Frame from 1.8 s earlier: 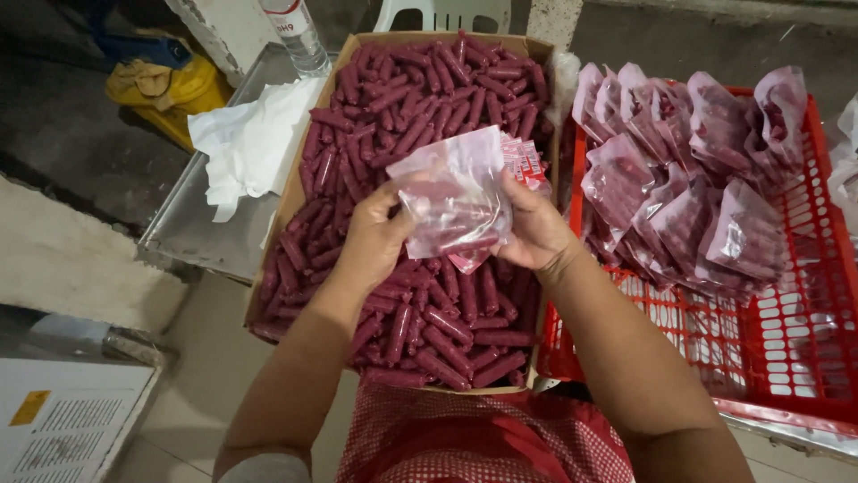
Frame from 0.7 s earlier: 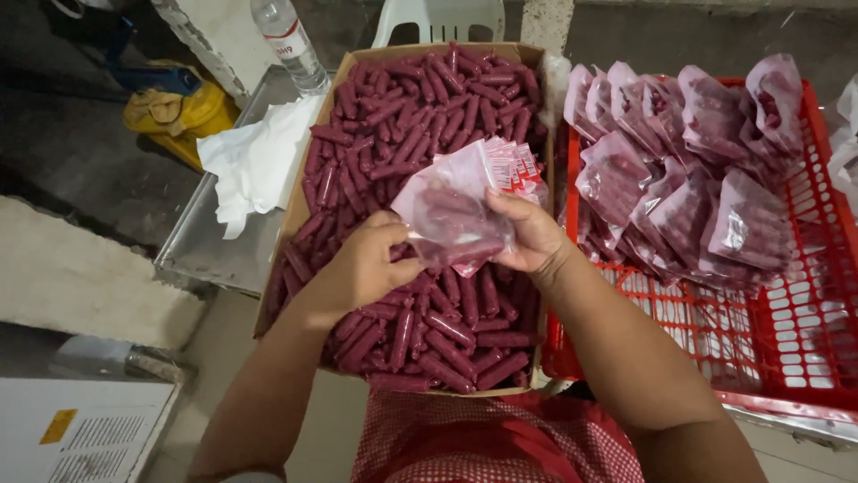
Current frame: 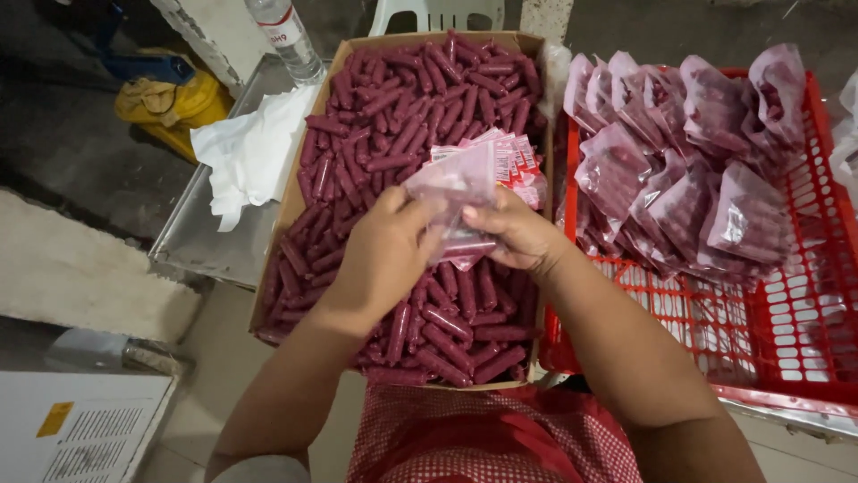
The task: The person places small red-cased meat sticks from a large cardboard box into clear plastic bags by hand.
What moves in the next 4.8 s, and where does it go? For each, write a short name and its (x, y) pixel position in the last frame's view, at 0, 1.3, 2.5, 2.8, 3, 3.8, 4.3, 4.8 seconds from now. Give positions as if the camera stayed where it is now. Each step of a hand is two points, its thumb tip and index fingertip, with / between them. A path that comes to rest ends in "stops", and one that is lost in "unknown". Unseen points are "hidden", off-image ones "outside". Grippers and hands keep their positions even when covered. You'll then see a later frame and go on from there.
clear plastic bag with pink label: (453, 204) (469, 187) (455, 173) (446, 162) (587, 170) (617, 169) (633, 169) (633, 169)
left hand: (441, 234)/(446, 212) (438, 183)/(438, 174) (450, 145)/(449, 144) (459, 143)/(459, 162) (573, 130)/(579, 134) (473, 167)/(470, 161) (458, 175)/(449, 161) (450, 175)/(433, 145)
right hand: (460, 220)/(447, 195) (470, 183)/(469, 171) (527, 120)/(499, 139) outside outside (583, 124)/(592, 104) (499, 183)/(496, 180) (492, 219)/(485, 201)

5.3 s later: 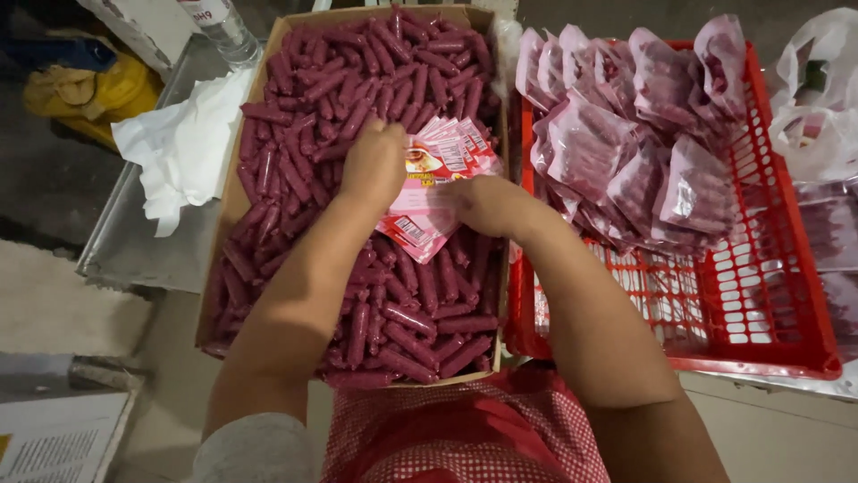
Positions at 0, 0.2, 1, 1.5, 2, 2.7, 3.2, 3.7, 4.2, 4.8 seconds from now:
clear plastic bag with pink label: (426, 174) (426, 164) (429, 147) (429, 195) (429, 183) (414, 217) (414, 216) (422, 209) (420, 212) (418, 220)
bunch of red meat sticks: hidden hidden hidden hidden hidden (362, 269) (362, 250) (327, 212) (339, 259) (350, 256)
left hand: (401, 145)/(397, 143) (391, 133)/(394, 126) (386, 150)/(382, 132) (438, 196)/(420, 189) (379, 223)/(382, 210) (361, 285)/(375, 243) (351, 272)/(354, 239) (327, 242)/(336, 212) (313, 282)/(325, 258) (365, 268)/(363, 248)
right hand: (452, 212)/(440, 192) (452, 210)/(447, 203) (447, 148)/(440, 137) (425, 171)/(441, 192) (457, 145)/(447, 129) (424, 175)/(417, 161) (428, 174)/(420, 159) (435, 169)/(427, 155) (434, 172)/(425, 158) (421, 186)/(413, 170)

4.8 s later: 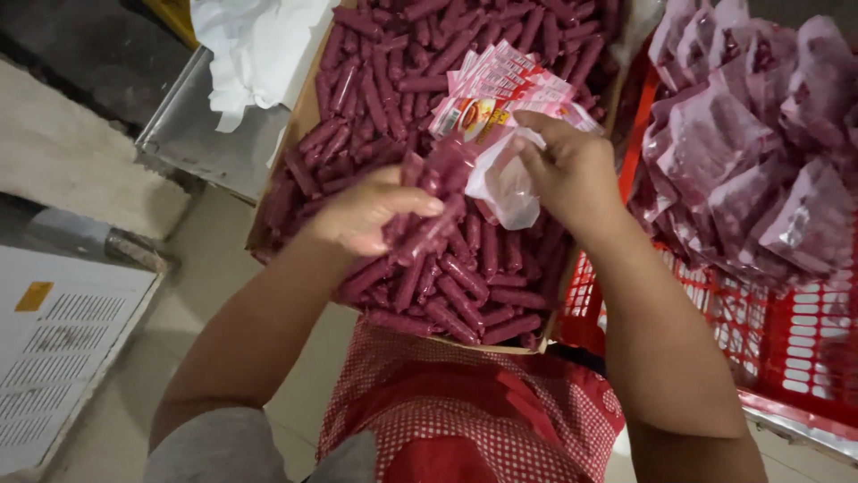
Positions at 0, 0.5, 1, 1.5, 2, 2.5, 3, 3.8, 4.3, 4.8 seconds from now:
clear plastic bag with pink label: (509, 177) (518, 193) (506, 178) (511, 173) (527, 161) (535, 112) (582, 68) (561, 98) (557, 101) (687, 54)
bunch of red meat sticks: (432, 199) (460, 220) (462, 184) (499, 162) (524, 154) (524, 133) (570, 98) (556, 106) (548, 112) (676, 74)
left hand: (446, 215)/(446, 193) (482, 220)/(475, 211) (488, 205)/(498, 167) (506, 195)/(519, 139) (531, 157)/(533, 146) (532, 86)/(545, 67) (559, 99)/(588, 16) (538, 105)/(535, 86) (554, 65)/(508, 41) (732, 3)/(712, 22)
right hand: (520, 142)/(516, 122) (505, 148)/(500, 129) (504, 135)/(496, 124) (516, 125)/(499, 126) (535, 116)/(520, 117) (583, 134)/(605, 61) (590, 106)/(575, 80) (589, 91)/(581, 78) (597, 91)/(583, 85) (594, 111)/(552, 105)

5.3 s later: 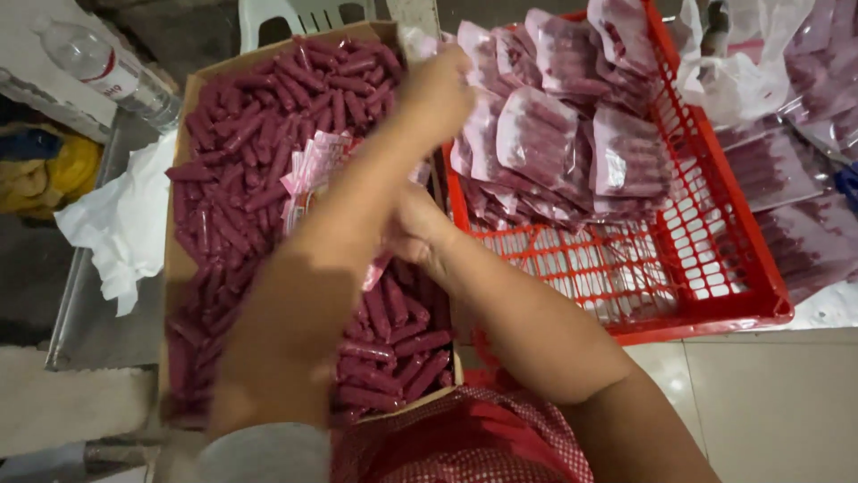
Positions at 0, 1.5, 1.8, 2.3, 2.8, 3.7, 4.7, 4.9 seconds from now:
clear plastic bag with pink label: hidden (342, 200) (343, 187) (347, 158) (354, 187) (287, 168) (347, 221) (337, 210)
clear plastic bag with pink label: hidden hidden hidden hidden hidden (370, 186) (337, 250) (330, 229)
left hand: (469, 96)/(469, 80) (292, 186)/(296, 176) (282, 168)/(288, 168) (286, 165)/(287, 172) (363, 197)/(348, 173) (262, 187)/(271, 179) (333, 209)/(334, 216) (292, 207)/(299, 214)
right hand: (362, 185)/(358, 188) (391, 170)/(394, 154) (385, 175)/(386, 176) (377, 164)/(382, 173) (346, 189)/(361, 186) (378, 169)/(390, 168) (337, 194)/(344, 204) (358, 172)/(366, 188)

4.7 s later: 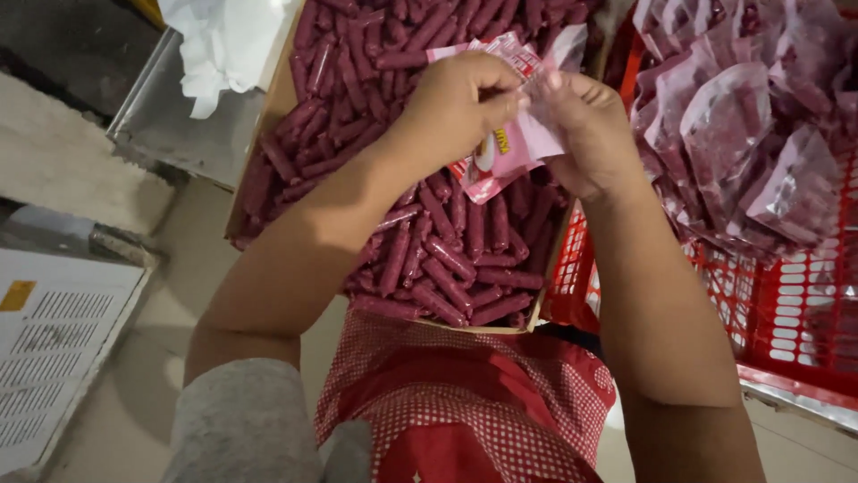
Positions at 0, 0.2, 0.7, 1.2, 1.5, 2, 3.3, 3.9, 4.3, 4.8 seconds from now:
clear plastic bag with pink label: (530, 118) (520, 102) (552, 97) (538, 109) (537, 108) (542, 108) (492, 142) (490, 146) (498, 144) (476, 138)
clear plastic bag with pink label: (507, 145) (494, 120) (491, 111) (478, 121) (472, 123) (479, 117) (545, 91) stops
bunch of red meat sticks: hidden hidden hidden (367, 223) (358, 193) (353, 155) (442, 191) (471, 140) (494, 141) (483, 144)
left hand: (520, 98)/(517, 106) (481, 75)/(487, 86) (341, 277)/(366, 211) (339, 247)/(380, 211) (353, 229)/(367, 153) (323, 197)/(351, 131) (457, 194)/(458, 151) (488, 164)/(484, 116) (488, 158)/(499, 125) (478, 120)/(504, 92)
right hand: (540, 83)/(540, 98) (559, 70)/(559, 92) (560, 82)/(559, 62) (543, 95)/(526, 83) (539, 99)/(531, 77) (564, 83)/(549, 66) (500, 127)/(489, 110) (512, 102)/(498, 93) (516, 101)/(501, 93) (540, 87)/(546, 47)

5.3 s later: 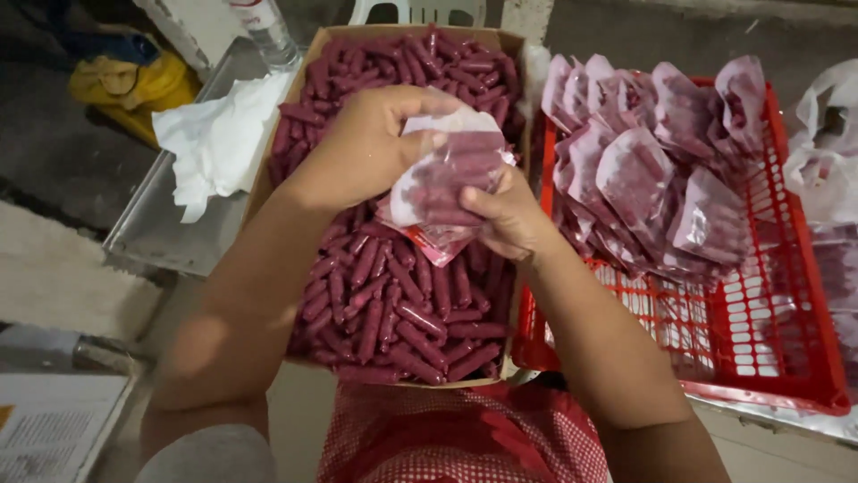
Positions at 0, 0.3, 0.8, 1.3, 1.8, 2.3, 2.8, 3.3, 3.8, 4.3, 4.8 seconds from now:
clear plastic bag with pink label: (449, 172) (466, 157) (509, 137) (642, 120) (658, 203) stops
clear plastic bag with pink label: (472, 169) (472, 169) (472, 169) (472, 169) (472, 169) (474, 195) (462, 156) (445, 217) (416, 169) (450, 190) (446, 200)
bunch of red meat sticks: (453, 178) (467, 164) (505, 150) (640, 136) (662, 209) stops
left hand: (442, 138)/(460, 109) (450, 105)/(463, 89) (512, 112)/(476, 95) (651, 72)/(646, 80) (563, 106)/(571, 94) (448, 197)/(423, 184) (422, 162)/(426, 153) (416, 174)/(425, 159) (414, 166)/(424, 157) (468, 209)/(453, 186) (392, 189)/(385, 164)
right hand: (461, 193)/(444, 164) (494, 166)/(460, 132) (552, 128)/(515, 125) (530, 144)/(489, 133) (539, 142)/(533, 145) (560, 134)/(565, 132) (521, 139)/(527, 137) (458, 195)/(458, 184) (487, 151)/(456, 181) (456, 178)/(476, 192) (480, 166)/(480, 151)

